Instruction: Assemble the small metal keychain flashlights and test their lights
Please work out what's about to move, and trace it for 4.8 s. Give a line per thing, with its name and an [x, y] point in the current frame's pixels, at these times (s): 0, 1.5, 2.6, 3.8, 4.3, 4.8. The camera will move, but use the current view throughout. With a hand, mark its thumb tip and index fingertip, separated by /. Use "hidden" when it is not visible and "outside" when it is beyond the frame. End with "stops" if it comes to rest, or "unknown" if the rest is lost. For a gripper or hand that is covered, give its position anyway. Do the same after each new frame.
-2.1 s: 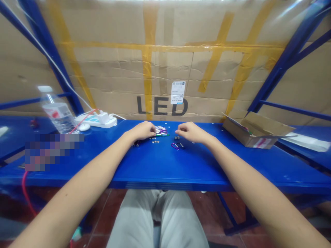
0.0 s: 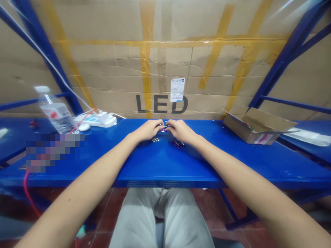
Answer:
green flashlight head section: [166, 127] [175, 127] [175, 128] [173, 127] [172, 125] [170, 125]
green flashlight barrel: hidden [155, 131] hidden [162, 127] [160, 124] [158, 123]
left hand: [164, 126]/[164, 129] [162, 128]/[165, 128] [150, 134]/[155, 136] [165, 128]/[168, 125] [168, 126]/[169, 125] [167, 124]/[167, 121]
right hand: [168, 128]/[166, 128] [175, 127]/[174, 129] [175, 128]/[174, 130] [172, 128]/[174, 132] [171, 127]/[173, 123] [171, 128]/[167, 127]

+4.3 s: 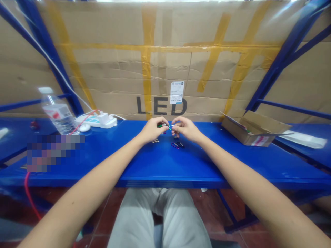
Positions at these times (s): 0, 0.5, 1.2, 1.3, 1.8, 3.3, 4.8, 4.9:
green flashlight head section: [171, 126] [169, 126] [169, 128] [170, 128] [169, 129] [174, 140] stops
left hand: [168, 127]/[168, 127] [166, 126]/[167, 122] [167, 127]/[168, 124] [167, 127]/[168, 123] [169, 127]/[168, 123] [167, 129]/[165, 128] [157, 122]/[158, 120] [146, 122]/[147, 119]
right hand: [170, 128]/[172, 125] [171, 129]/[167, 128] [170, 130]/[166, 129] [170, 130]/[165, 128] [171, 131]/[165, 130] [176, 141]/[183, 143] [181, 130]/[180, 131] [183, 132]/[182, 132]

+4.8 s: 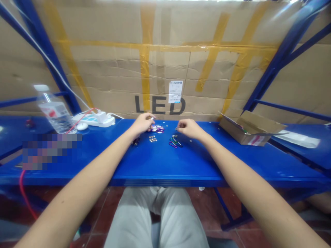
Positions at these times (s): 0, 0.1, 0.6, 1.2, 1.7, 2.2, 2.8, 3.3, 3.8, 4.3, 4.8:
purple flashlight head section: hidden hidden hidden hidden [156, 129] [170, 124] [170, 127] [174, 125] stops
purple flashlight barrel: hidden hidden hidden hidden [152, 129] [165, 124] [164, 126] [153, 128] hidden hidden hidden
left hand: [155, 122]/[156, 119] [145, 121]/[146, 118] [133, 134]/[133, 135] [146, 129]/[149, 130] [153, 130]/[155, 129] [165, 125]/[164, 123] [165, 123]/[162, 131] [153, 129]/[157, 131] [151, 132]/[155, 135] [149, 133]/[151, 134] [148, 132]/[150, 134]
right hand: [179, 129]/[178, 130] [182, 131]/[180, 131] [182, 135]/[180, 136] [184, 133]/[180, 133] [182, 128]/[179, 129] [171, 127]/[168, 130] [171, 129]/[173, 134] [174, 126]/[177, 131] stops

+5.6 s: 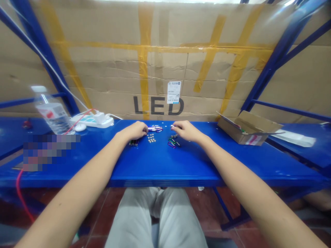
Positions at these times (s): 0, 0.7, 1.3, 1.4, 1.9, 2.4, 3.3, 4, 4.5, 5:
purple flashlight head section: [172, 126] [173, 127] [173, 127] [173, 127] [172, 127] [173, 127] [168, 128] [168, 129] [168, 130] [173, 136]
left hand: [145, 133]/[148, 135] [146, 130]/[146, 128] [146, 138]/[142, 137] [146, 138]/[141, 137] [137, 150]/[145, 140] [140, 146]/[144, 138] [166, 130]/[165, 129] [167, 128]/[165, 128] [166, 129]/[167, 131] [164, 129]/[168, 127]
right hand: [172, 127]/[175, 132] [173, 127]/[171, 131] [173, 128]/[172, 132] [173, 128]/[172, 132] [173, 128]/[172, 133] [172, 128]/[173, 133] [168, 127]/[170, 125] [166, 127]/[171, 127] [165, 132]/[170, 130] [173, 136]/[175, 134]

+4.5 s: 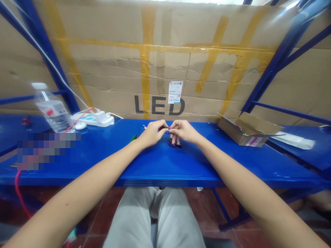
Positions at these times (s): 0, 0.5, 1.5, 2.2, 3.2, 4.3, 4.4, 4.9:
purple flashlight head section: [169, 130] [174, 136] hidden hidden hidden hidden hidden hidden
magenta flashlight head section: hidden hidden hidden [156, 129] [172, 128] [173, 126] stops
magenta flashlight barrel: hidden hidden hidden [152, 129] [166, 128] [154, 128] [153, 128] hidden
left hand: [167, 129]/[168, 130] [165, 128]/[169, 127] [161, 126]/[165, 126] [150, 131]/[152, 131] [168, 129]/[168, 129] [155, 127]/[157, 128] [153, 129]/[155, 130] [150, 130]/[152, 135]
right hand: [166, 131]/[171, 130] [174, 136]/[176, 134] [183, 131]/[179, 133] [180, 131]/[177, 133] [170, 130]/[174, 132] stops

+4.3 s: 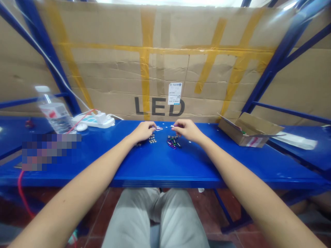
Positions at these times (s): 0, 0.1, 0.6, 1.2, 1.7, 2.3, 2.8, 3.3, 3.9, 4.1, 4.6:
magenta flashlight barrel: [154, 129] [153, 129] hidden hidden hidden hidden hidden [129, 139] stops
left hand: [156, 128]/[158, 129] [154, 130]/[156, 132] [150, 131]/[152, 136] [146, 133]/[149, 133] [145, 132]/[152, 132] [147, 128]/[150, 128] [137, 127]/[136, 127] [133, 136]/[132, 135] [170, 135]/[171, 132] [168, 131]/[167, 130] [168, 130]/[167, 130]
right hand: [171, 129]/[175, 130] [170, 129]/[175, 131] [169, 130]/[174, 131] [170, 130]/[175, 132] [171, 131]/[175, 132] [172, 130]/[173, 131] [172, 130]/[173, 132] [172, 132]/[172, 133] [169, 133]/[172, 135] [169, 133]/[166, 132] [169, 133]/[168, 135]

